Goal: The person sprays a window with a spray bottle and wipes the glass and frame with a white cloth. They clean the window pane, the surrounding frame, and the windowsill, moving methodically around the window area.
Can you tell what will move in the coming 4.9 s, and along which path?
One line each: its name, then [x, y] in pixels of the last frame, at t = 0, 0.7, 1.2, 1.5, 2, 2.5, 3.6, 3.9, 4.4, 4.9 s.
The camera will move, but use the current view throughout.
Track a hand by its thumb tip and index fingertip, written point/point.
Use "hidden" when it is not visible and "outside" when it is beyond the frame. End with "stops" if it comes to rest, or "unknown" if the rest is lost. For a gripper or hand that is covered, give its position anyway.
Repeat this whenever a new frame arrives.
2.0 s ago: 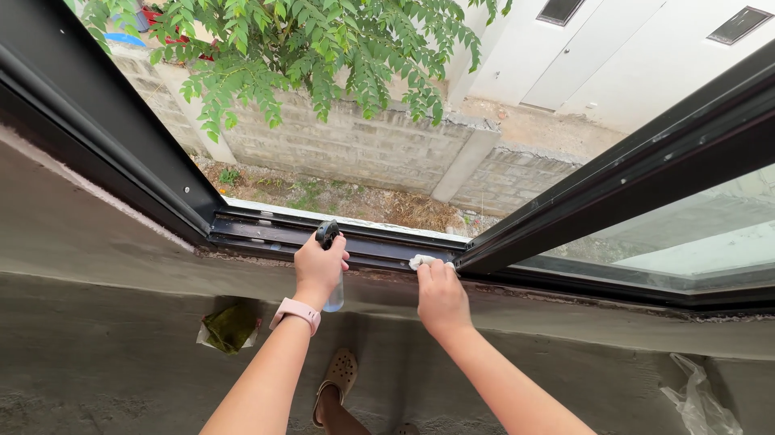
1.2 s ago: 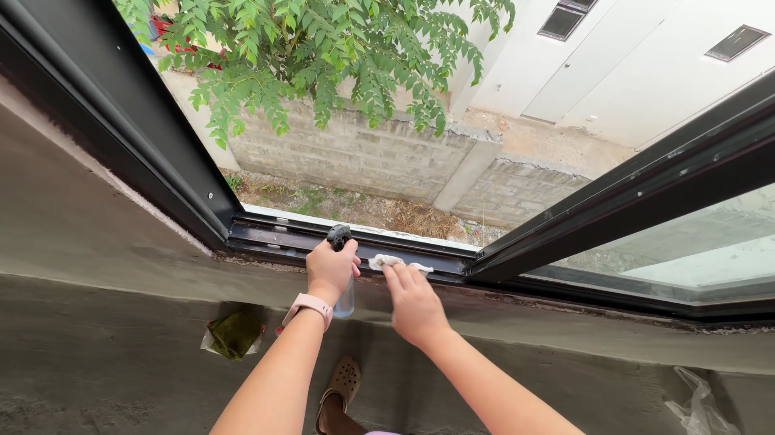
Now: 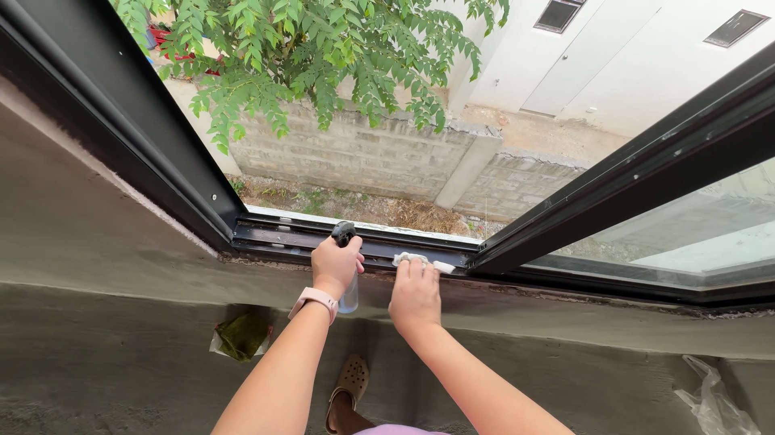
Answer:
clear spray bottle with black nozzle: [346, 267] [247, 290] [251, 292] [239, 302] [256, 283] [256, 291] [249, 296] [249, 295] [249, 299] [247, 301]
white cloth: [419, 262] [309, 251] [300, 248] [306, 251] [339, 242] [305, 238] [267, 229] [262, 236] [272, 234] [285, 232]
left hand: [358, 243]/[362, 259] [251, 262]/[258, 257] [253, 263]/[259, 257] [243, 269]/[248, 264] [264, 271]/[263, 261] [265, 277]/[265, 267] [257, 287]/[257, 279] [259, 281]/[254, 270] [257, 283]/[255, 273] [257, 291]/[257, 282]
right hand: [407, 283]/[405, 263] [306, 275]/[298, 259] [298, 279]/[285, 254] [316, 285]/[298, 260] [355, 259]/[340, 252] [315, 267]/[303, 249] [286, 265]/[266, 246] [271, 267]/[269, 252] [285, 263]/[281, 252] [291, 257]/[281, 249]

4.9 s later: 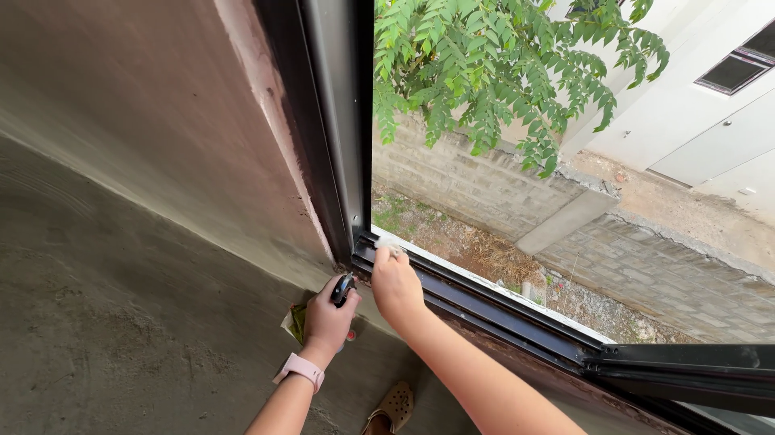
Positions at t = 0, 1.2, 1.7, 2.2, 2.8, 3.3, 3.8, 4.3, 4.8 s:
clear spray bottle with black nozzle: [341, 298] [350, 291] [351, 296] [412, 289] [395, 297] [396, 297] [387, 296] [396, 300] [368, 304]
white cloth: [390, 247] [418, 263] [404, 253] [496, 308] [428, 270] [537, 320] [427, 272] [485, 301] [449, 284]
left hand: [353, 292]/[354, 284] [360, 286]/[364, 277] [360, 287]/[363, 277] [425, 281]/[426, 276] [410, 278]/[409, 276] [412, 280]/[419, 278] [404, 274]/[400, 275] [408, 284]/[415, 282] [378, 290]/[385, 279]
right hand: [388, 271]/[382, 261] [404, 294]/[404, 281] [397, 286]/[396, 272] [491, 328]/[498, 326] [421, 290]/[420, 279] [519, 334]/[525, 328] [408, 282]/[412, 280] [477, 318]/[478, 314] [454, 288]/[449, 289]

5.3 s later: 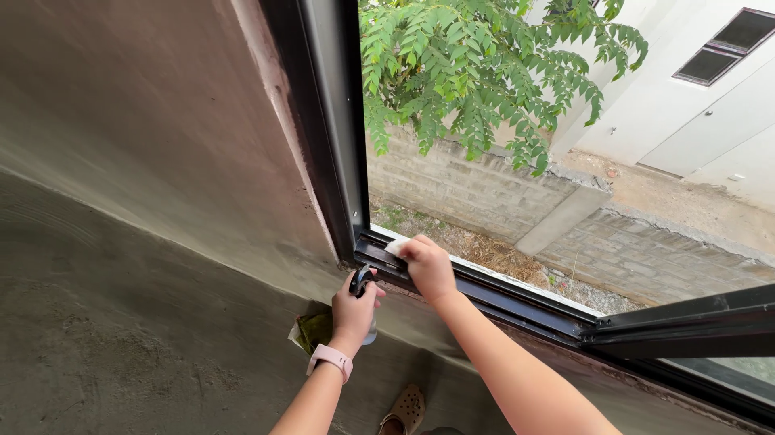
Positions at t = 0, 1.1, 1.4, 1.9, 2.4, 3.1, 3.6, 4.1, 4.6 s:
clear spray bottle with black nozzle: [363, 303] [361, 304] [370, 281] [379, 274] [377, 273] [375, 275] [376, 274] [376, 274] [392, 267]
white cloth: [397, 248] [372, 236] [441, 258] [430, 247] [405, 237] [404, 236] [392, 231] [373, 224] [502, 270]
left hand: [371, 287]/[377, 277] [368, 289]/[374, 278] [382, 268]/[386, 258] [389, 261]/[393, 255] [386, 260]/[389, 253] [385, 262]/[389, 255] [384, 261]/[387, 254] [383, 260]/[389, 260] [404, 254]/[405, 262]
right hand: [404, 254]/[403, 259] [390, 265]/[378, 251] [460, 264]/[449, 263] [430, 268]/[421, 263] [415, 253]/[401, 244] [417, 254]/[407, 238] [397, 249]/[392, 234] [388, 249]/[376, 214] [520, 271]/[508, 254]

